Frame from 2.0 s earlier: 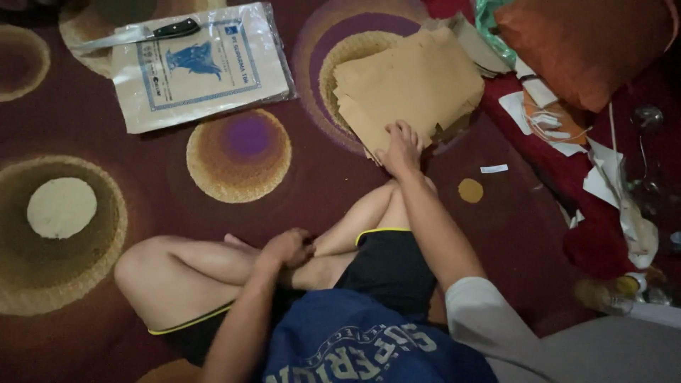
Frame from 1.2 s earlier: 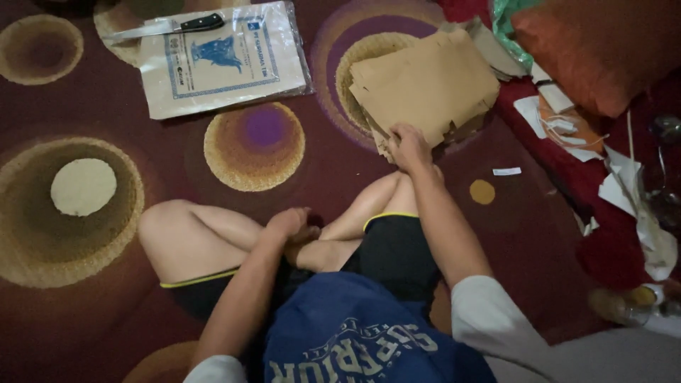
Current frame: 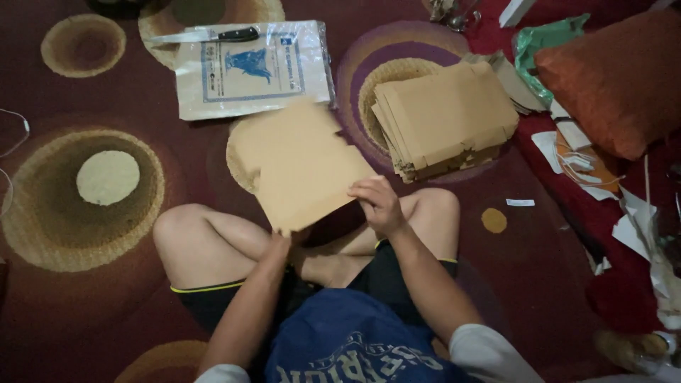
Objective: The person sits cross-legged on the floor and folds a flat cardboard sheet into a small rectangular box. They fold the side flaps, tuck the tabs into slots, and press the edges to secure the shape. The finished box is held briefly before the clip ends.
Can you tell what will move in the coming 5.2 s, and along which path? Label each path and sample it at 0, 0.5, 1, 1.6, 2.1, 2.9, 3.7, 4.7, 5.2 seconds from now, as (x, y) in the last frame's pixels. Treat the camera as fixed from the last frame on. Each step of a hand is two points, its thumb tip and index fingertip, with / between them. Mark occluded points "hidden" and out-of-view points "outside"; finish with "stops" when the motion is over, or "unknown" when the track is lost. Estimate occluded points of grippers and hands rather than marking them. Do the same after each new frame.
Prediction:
brown die-cut cardboard box sheet: (303, 165) (294, 177) (298, 169) (296, 170) (296, 170) (296, 171) (296, 171) (324, 159) (346, 168)
left hand: (315, 222)/(316, 204) (315, 194)/(319, 182) (331, 216)/(314, 206) (327, 218)/(312, 205) (328, 220)/(312, 204) (330, 219)/(315, 211) (327, 223)/(313, 213) (332, 221)/(321, 182) (319, 220)/(337, 192)
right hand: (354, 194)/(347, 194) (349, 202)/(341, 199) (347, 205)/(340, 202) (347, 205)/(340, 201) (347, 206)/(340, 202) (347, 206)/(339, 202) (347, 207)/(340, 203) (334, 218)/(331, 186) (384, 181)/(358, 169)

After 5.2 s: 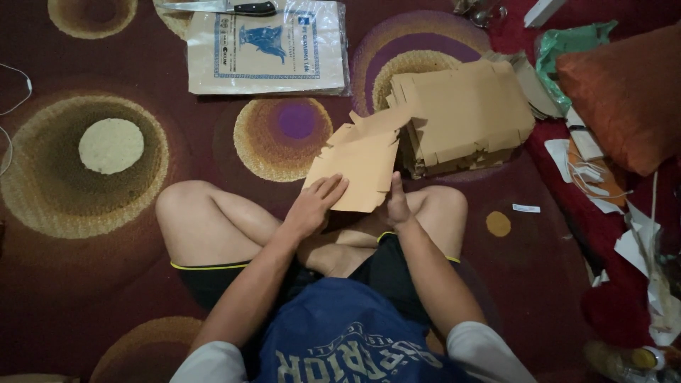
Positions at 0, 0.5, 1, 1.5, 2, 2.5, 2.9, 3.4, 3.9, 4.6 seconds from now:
brown die-cut cardboard box sheet: (359, 157) (354, 160) (354, 160) (352, 161) (350, 164) (353, 156) (352, 159) (334, 146) (325, 151) (349, 152)
left hand: (325, 208)/(347, 181) (327, 209)/(347, 183) (327, 206)/(348, 183) (317, 206)/(344, 182) (329, 212)/(344, 179) (297, 175)/(297, 159) (310, 179)/(311, 171) (308, 180)/(306, 173) (300, 174)/(297, 164) (316, 180)/(302, 167)
right hand: (396, 174)/(371, 159) (374, 180)/(372, 155) (380, 181)/(375, 154) (379, 176)/(380, 157) (375, 176)/(377, 168) (375, 174)/(377, 167) (373, 176)/(373, 168) (384, 167)/(373, 164) (372, 181)/(367, 174) (384, 171)/(386, 170)

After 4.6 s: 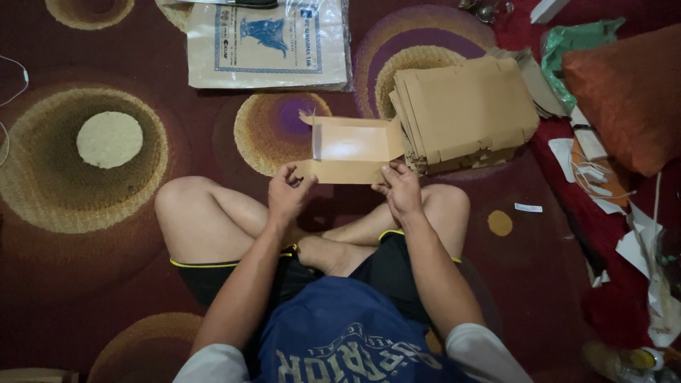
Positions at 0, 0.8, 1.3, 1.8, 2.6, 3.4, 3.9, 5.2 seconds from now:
brown die-cut cardboard box sheet: (350, 148) (351, 148) (357, 157) (349, 166) (336, 178) (328, 177) (345, 190) (345, 186)
left hand: (317, 176)/(303, 162) (311, 177)/(308, 170) (315, 185)/(304, 164) (301, 171)/(302, 165) (288, 163)/(278, 155) (284, 168)/(278, 163) (303, 178)/(290, 169) (305, 177)/(296, 171)
right hand: (385, 167)/(387, 166) (385, 168)/(388, 166) (440, 158)/(398, 147) (392, 186)/(390, 148) (388, 196)/(382, 154) (370, 209)/(366, 198) (386, 163)/(377, 172) (366, 179)/(370, 178)

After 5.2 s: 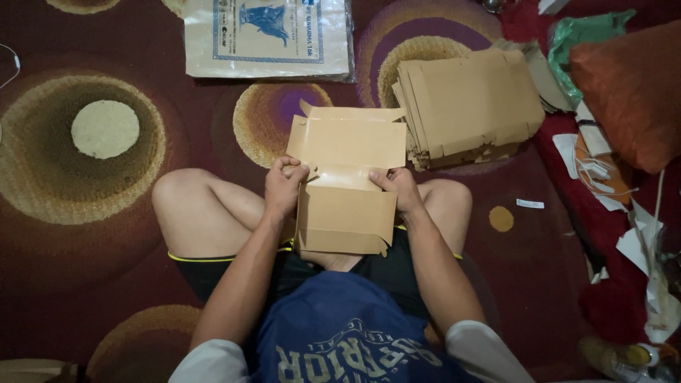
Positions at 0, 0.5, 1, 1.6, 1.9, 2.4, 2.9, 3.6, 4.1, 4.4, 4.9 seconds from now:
brown die-cut cardboard box sheet: (347, 179) (345, 182) (341, 189) (342, 193) (342, 193) (345, 194) (341, 202) (341, 204) (341, 207) (341, 209) (347, 210)
left hand: (306, 170)/(297, 163) (283, 156)/(292, 154) (294, 160)/(295, 155) (301, 163)/(302, 157) (301, 164)/(303, 157) (297, 159)/(299, 146) (295, 158)/(292, 141) (296, 164)/(267, 143) (290, 155)/(292, 143) (293, 157)/(296, 152) (297, 157)/(301, 150)
right hand: (369, 173)/(373, 172) (368, 178)/(370, 172) (368, 188)/(370, 183) (380, 170)/(376, 161) (370, 172)/(371, 166) (379, 165)/(373, 161) (368, 176)/(367, 158) (368, 178)/(376, 145) (365, 183)/(372, 148) (364, 185)/(370, 148) (373, 176)/(387, 139)

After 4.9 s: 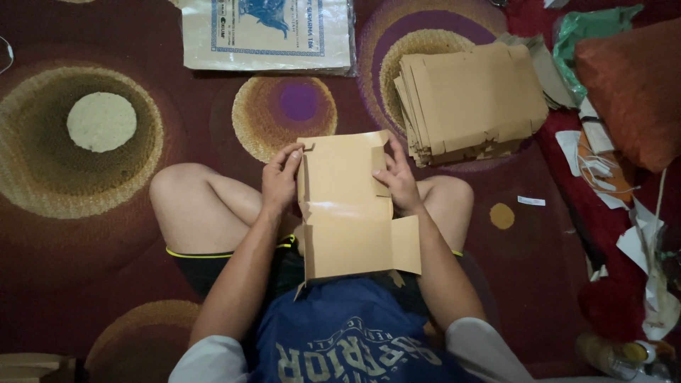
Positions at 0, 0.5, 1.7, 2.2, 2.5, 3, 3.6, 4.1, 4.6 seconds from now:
brown die-cut cardboard box sheet: (347, 206) (348, 209) (348, 210) (353, 196) (356, 185) (352, 190) (330, 155) (337, 164) (340, 159)
left hand: (297, 153)/(301, 144) (299, 154)/(300, 142) (304, 156)/(305, 146) (299, 152)/(300, 143) (312, 158)/(317, 155) (314, 160)/(317, 160) (281, 156)/(276, 140) (318, 171)/(303, 140) (330, 222)/(345, 186)
right hand: (374, 172)/(389, 134) (377, 173)/(379, 143) (380, 173)/(378, 146) (394, 161)/(399, 133) (401, 157)/(413, 132) (400, 157)/(408, 133) (381, 165)/(385, 140) (377, 171)/(378, 157) (385, 168)/(384, 153)

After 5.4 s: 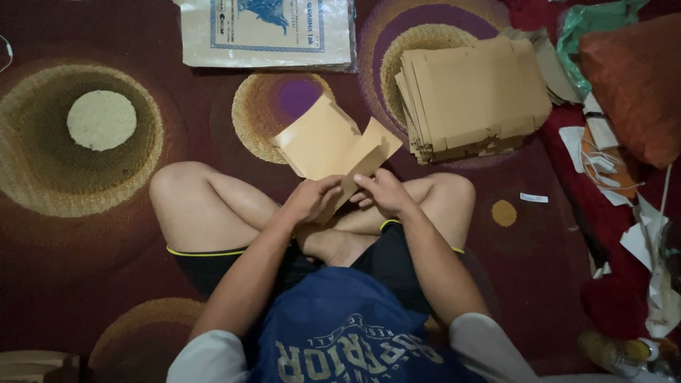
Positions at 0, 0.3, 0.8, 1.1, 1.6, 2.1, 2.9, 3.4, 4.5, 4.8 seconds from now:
brown die-cut cardboard box sheet: (335, 154) (335, 148) (354, 139) (361, 135) (359, 132) (359, 138) (359, 151) (340, 159) (352, 171) (353, 171)
left hand: (340, 187)/(348, 178) (343, 198)/(342, 175) (338, 187)/(331, 180) (340, 190)/(326, 187) (329, 185)/(318, 191) (333, 189)/(340, 160) (335, 203)/(328, 173) (337, 198)/(326, 169) (340, 201)/(325, 179) (344, 202)/(325, 179)
right hand: (353, 177)/(353, 173) (355, 176)/(355, 173) (369, 163)/(367, 163) (379, 159)/(377, 162) (374, 160)/(372, 165) (368, 165)/(362, 168) (358, 187)/(367, 154) (342, 179)/(361, 184) (375, 153)/(378, 168) (383, 145)/(374, 163)

